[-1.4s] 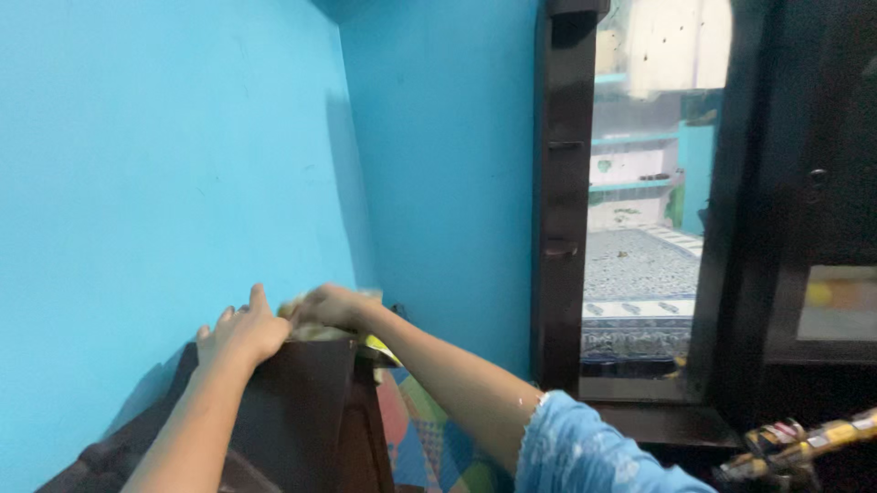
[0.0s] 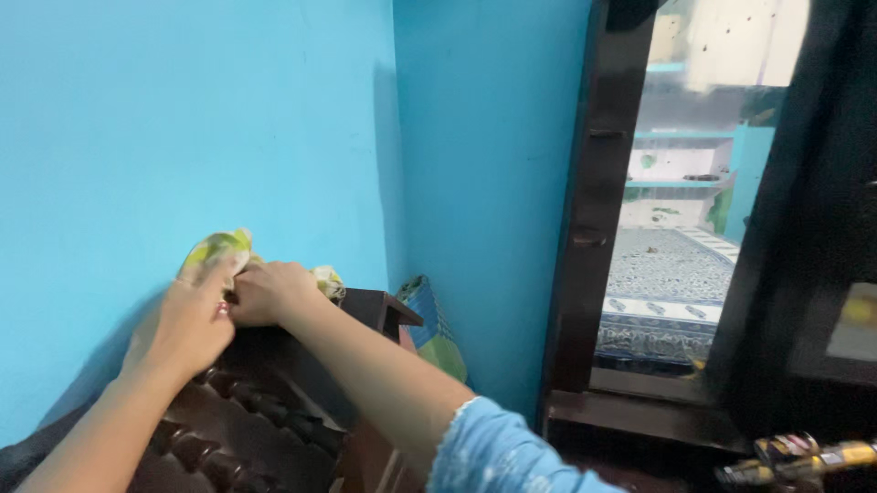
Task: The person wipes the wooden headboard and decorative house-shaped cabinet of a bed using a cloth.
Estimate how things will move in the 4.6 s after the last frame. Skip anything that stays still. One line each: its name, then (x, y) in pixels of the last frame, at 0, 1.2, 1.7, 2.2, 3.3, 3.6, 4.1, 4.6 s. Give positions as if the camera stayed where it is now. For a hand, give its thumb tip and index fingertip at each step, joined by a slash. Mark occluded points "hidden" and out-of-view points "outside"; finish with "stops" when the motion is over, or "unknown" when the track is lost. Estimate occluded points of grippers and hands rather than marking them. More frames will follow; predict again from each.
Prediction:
yellow-green and white patterned cloth: (247, 267) (304, 338) (131, 386) (119, 411) outside (7, 398) outside outside
left hand: (219, 305)/(210, 232) (267, 327)/(303, 294) outside outside outside outside outside outside
right hand: (222, 310)/(243, 294) (286, 334)/(291, 320) outside outside (95, 486)/(73, 460) (29, 367)/(34, 363) outside outside

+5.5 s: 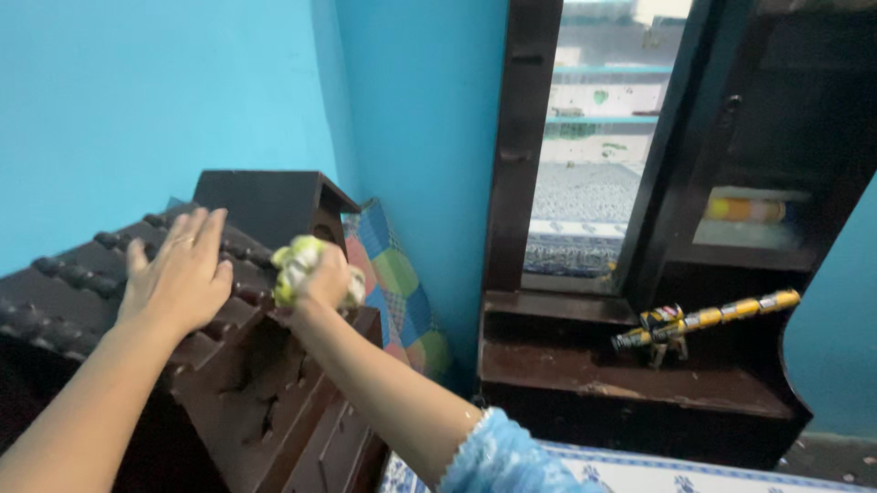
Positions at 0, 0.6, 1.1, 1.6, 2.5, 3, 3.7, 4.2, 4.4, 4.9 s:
yellow-green and white patterned cloth: (308, 270) (226, 384) (285, 310) (223, 427) (323, 232) (333, 255) (314, 366) (284, 450) outside outside
left hand: (225, 260)/(218, 207) (208, 260)/(227, 234) (216, 267)/(236, 254) (218, 262)/(240, 256) (316, 211)/(325, 179) (322, 217)/(322, 220) (315, 228)/(310, 223) (317, 400)/(319, 389) (286, 421)/(280, 418) (261, 481)/(222, 478)
right hand: (327, 247)/(309, 244) (235, 393)/(230, 382) (292, 290)/(299, 274) (236, 406)/(270, 391) (327, 224)/(331, 214) (339, 241)/(343, 233) (321, 369)/(325, 366) (273, 435)/(276, 404) outside/(235, 462) outside

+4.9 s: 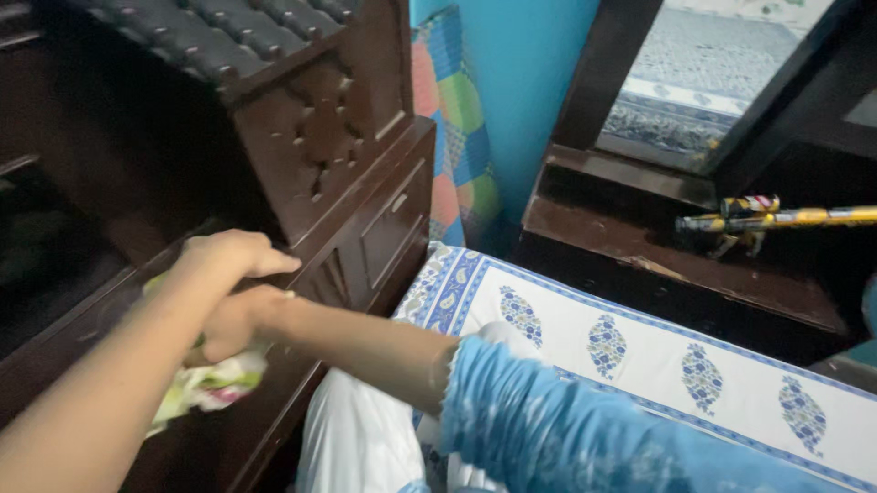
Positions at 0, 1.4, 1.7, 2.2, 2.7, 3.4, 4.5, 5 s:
yellow-green and white patterned cloth: (208, 370) (449, 179) (453, 197) (516, 316) (547, 328) (536, 340) (545, 325) (571, 228)
left hand: (293, 266)/(260, 258) (441, 206)/(436, 145) (448, 230)/(438, 192) (519, 338)/(518, 345) (536, 358)/(533, 363) (531, 348)/(525, 355) (518, 342)/(518, 346) (518, 246)/(514, 249)
right hand: (167, 393)/(160, 372) (436, 164)/(439, 154) (453, 188)/(454, 171) (523, 309)/(529, 295) (561, 321)/(565, 308) (557, 333)/(557, 320) (560, 319)/(563, 306) (586, 225)/(585, 203)

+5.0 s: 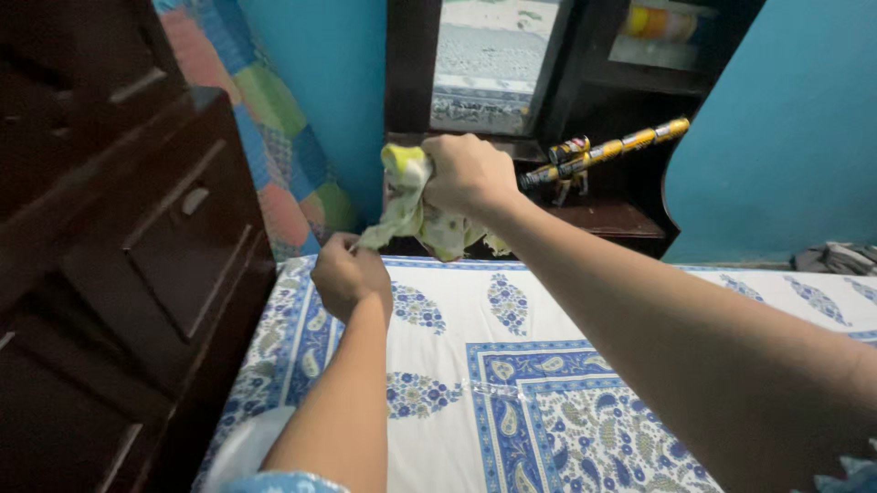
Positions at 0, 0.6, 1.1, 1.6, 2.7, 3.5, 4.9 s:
yellow-green and white patterned cloth: (418, 203) (273, 205) (167, 198) outside (71, 133) (78, 123) (235, 45)
left hand: (365, 239)/(362, 244) (258, 240)/(258, 250) (150, 226)/(153, 223) (195, 250)/(180, 237) (237, 207)/(214, 190) (183, 266)/(180, 260) (234, 66)/(209, 107)
right hand: (432, 193)/(425, 168) (279, 176)/(287, 160) (153, 170)/(167, 137) (16, 196)/(61, 129) (96, 110)/(70, 61) (72, 97)/(55, 54) outside/(203, 16)

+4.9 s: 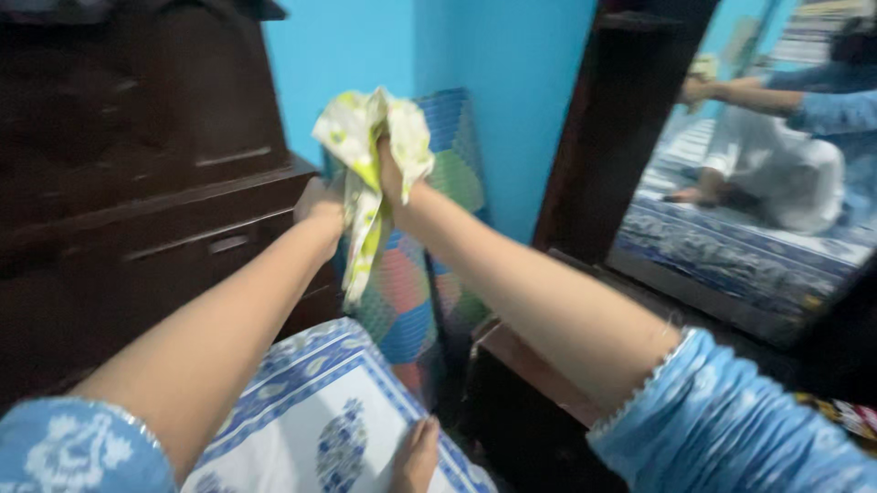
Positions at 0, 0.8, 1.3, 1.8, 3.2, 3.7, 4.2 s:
yellow-green and white patterned cloth: (367, 157) (491, 206) (266, 212) outside (261, 233) (10, 312) outside
left hand: (352, 173)/(338, 194) (422, 201)/(418, 212) (176, 165)/(180, 156) outside (266, 186)/(248, 163) outside (11, 296)/outside
right hand: (382, 128)/(361, 133) (500, 183)/(478, 195) (242, 237)/(249, 227) outside (231, 204)/(236, 183) outside outside

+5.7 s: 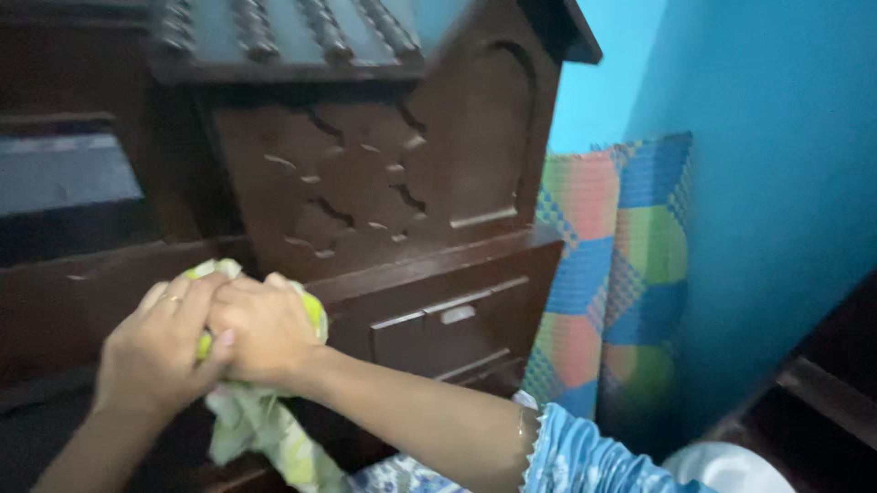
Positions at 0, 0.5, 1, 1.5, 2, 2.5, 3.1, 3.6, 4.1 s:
yellow-green and white patterned cloth: (260, 370) outside outside (67, 362) (225, 362) (380, 324) (575, 298) (456, 271) (357, 336)
left hand: (234, 334)/(219, 273) outside outside (65, 266)/(64, 249) (214, 278)/(200, 270) (404, 302)/(360, 279) (609, 261)/(583, 224) (440, 275)/(477, 247) (354, 380)/(372, 349)
right hand: (206, 352)/(214, 328) outside outside (22, 308)/(39, 272) (203, 310)/(207, 305) (381, 320)/(370, 301) (575, 264)/(574, 239) (466, 261)/(445, 238) (368, 360)/(346, 349)

